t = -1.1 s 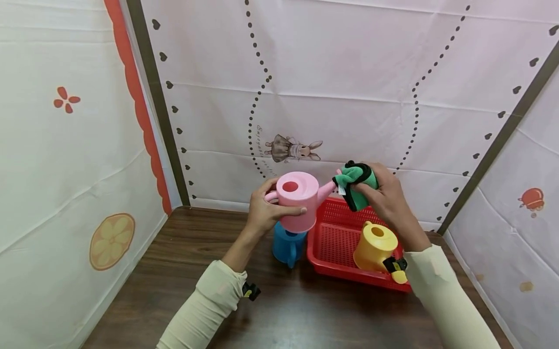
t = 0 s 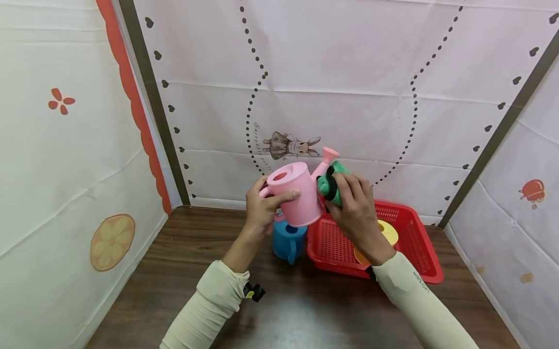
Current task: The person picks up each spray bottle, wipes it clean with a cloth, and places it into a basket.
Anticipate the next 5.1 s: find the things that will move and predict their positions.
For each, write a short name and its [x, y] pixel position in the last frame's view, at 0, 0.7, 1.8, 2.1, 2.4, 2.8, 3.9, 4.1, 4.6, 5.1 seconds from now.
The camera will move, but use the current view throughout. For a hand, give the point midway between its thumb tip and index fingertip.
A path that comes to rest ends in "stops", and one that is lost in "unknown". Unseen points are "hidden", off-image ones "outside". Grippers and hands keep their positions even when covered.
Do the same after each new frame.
pink watering can: [296, 194] [292, 193] [298, 196] [298, 199] [290, 203] [290, 205] [294, 201] [290, 205] [295, 200] [301, 203]
green cloth with black trim: [330, 183] [324, 192] [334, 189] [325, 189] [308, 193] [309, 193] [315, 190] [309, 192] [323, 191] [331, 191]
left hand: [278, 181] [275, 185] [279, 197] [288, 199] [288, 198] [287, 201] [287, 197] [290, 197] [284, 194] [288, 203]
right hand: [317, 186] [311, 188] [320, 183] [310, 182] [296, 185] [297, 186] [302, 185] [296, 184] [309, 185] [316, 185]

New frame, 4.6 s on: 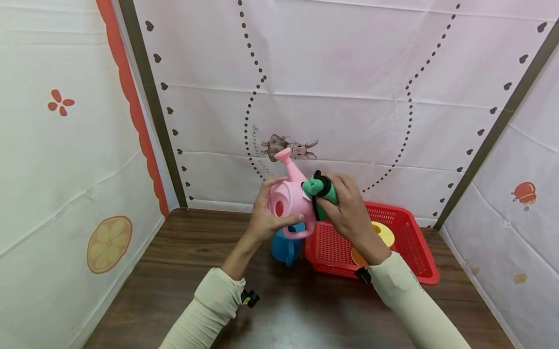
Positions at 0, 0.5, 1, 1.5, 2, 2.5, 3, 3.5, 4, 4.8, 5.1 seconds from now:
green cloth with black trim: [321, 193] [329, 193] [308, 197] [321, 195] [333, 193] [323, 195] [310, 194] [331, 192] [322, 195] [313, 198] [329, 197]
left hand: [282, 196] [286, 205] [288, 207] [284, 206] [283, 200] [287, 208] [286, 206] [279, 201] [286, 202] [285, 202] [280, 200]
right hand: [307, 187] [314, 187] [297, 191] [308, 189] [321, 187] [310, 191] [298, 189] [319, 186] [309, 191] [301, 197] [317, 194]

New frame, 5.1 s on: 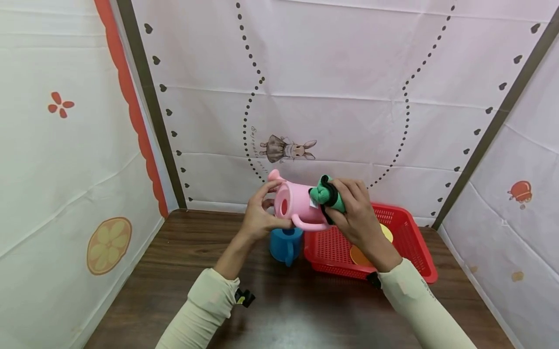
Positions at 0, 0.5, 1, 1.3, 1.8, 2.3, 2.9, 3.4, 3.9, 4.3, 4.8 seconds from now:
pink watering can: [298, 203] [289, 209] [288, 222] [287, 215] [301, 209] [298, 204] [288, 198] [294, 206] stops
green cloth with black trim: [327, 197] [305, 199] [289, 201] [300, 200] [333, 198] [342, 195] [333, 208] [336, 200] [339, 197] [336, 206] [332, 201]
left hand: [278, 200] [284, 204] [284, 207] [283, 206] [280, 206] [275, 200] [266, 196] [273, 201] [273, 201] [270, 196] [275, 199]
right hand: [316, 194] [292, 201] [277, 205] [286, 205] [322, 194] [329, 189] [319, 203] [322, 193] [324, 191] [322, 200] [320, 195]

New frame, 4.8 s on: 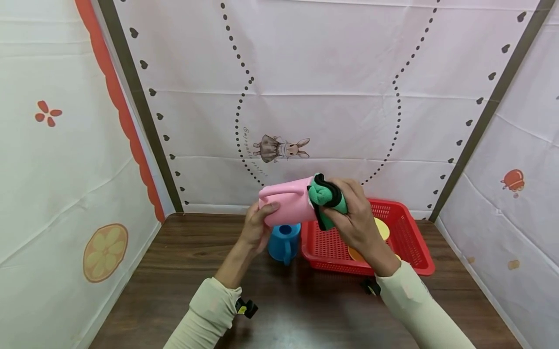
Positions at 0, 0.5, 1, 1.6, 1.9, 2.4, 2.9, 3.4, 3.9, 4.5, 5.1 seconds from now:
pink watering can: [288, 203] [291, 203] [286, 195] [287, 196] [289, 200] [294, 199] [290, 191] [291, 198] [295, 203] [286, 191] [289, 200]
green cloth with black trim: [325, 199] [332, 187] [327, 202] [327, 199] [329, 192] [334, 190] [332, 201] [333, 195] [336, 186] [329, 202] [331, 196]
left hand: [269, 198] [270, 197] [264, 187] [262, 181] [262, 183] [264, 194] [260, 186] [265, 194] [268, 205] [260, 192] [263, 199]
right hand: [313, 193] [316, 181] [312, 196] [312, 194] [314, 186] [317, 184] [315, 195] [317, 188] [321, 180] [313, 196] [315, 190]

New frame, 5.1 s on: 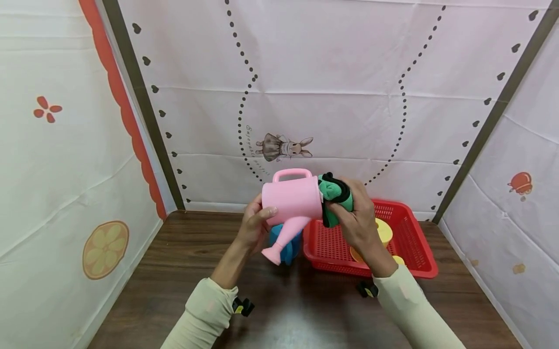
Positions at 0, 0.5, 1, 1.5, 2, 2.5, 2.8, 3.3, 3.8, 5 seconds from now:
pink watering can: [292, 200] [294, 202] [291, 202] [300, 209] [302, 210] [292, 192] [294, 197] [291, 210] [290, 218] [293, 220]
green cloth with black trim: [335, 197] [336, 196] [335, 205] [340, 189] [341, 195] [335, 209] [335, 198] [309, 197] [300, 199] [299, 199]
left hand: [266, 199] [262, 194] [261, 190] [268, 200] [272, 204] [264, 193] [272, 197] [282, 207] [280, 211] [285, 211]
right hand: [319, 190] [319, 190] [319, 198] [326, 183] [325, 188] [318, 200] [321, 192] [296, 190] [287, 194] [286, 195]

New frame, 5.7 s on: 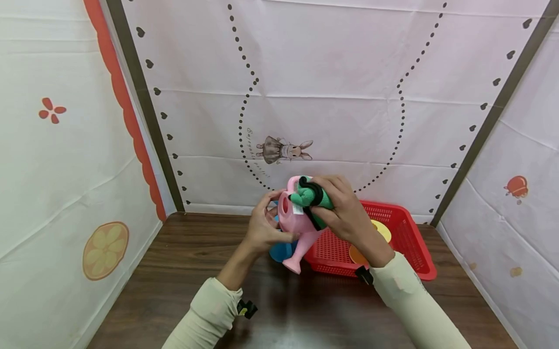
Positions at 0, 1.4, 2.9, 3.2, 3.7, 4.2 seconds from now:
green cloth with black trim: [311, 199] [292, 204] [302, 206] [297, 207] [325, 202] [315, 205]
left hand: [283, 211] [280, 211] [282, 215] [278, 214] [270, 210] [274, 206]
right hand: [298, 192] [280, 204] [291, 204] [287, 207] [313, 199] [302, 203]

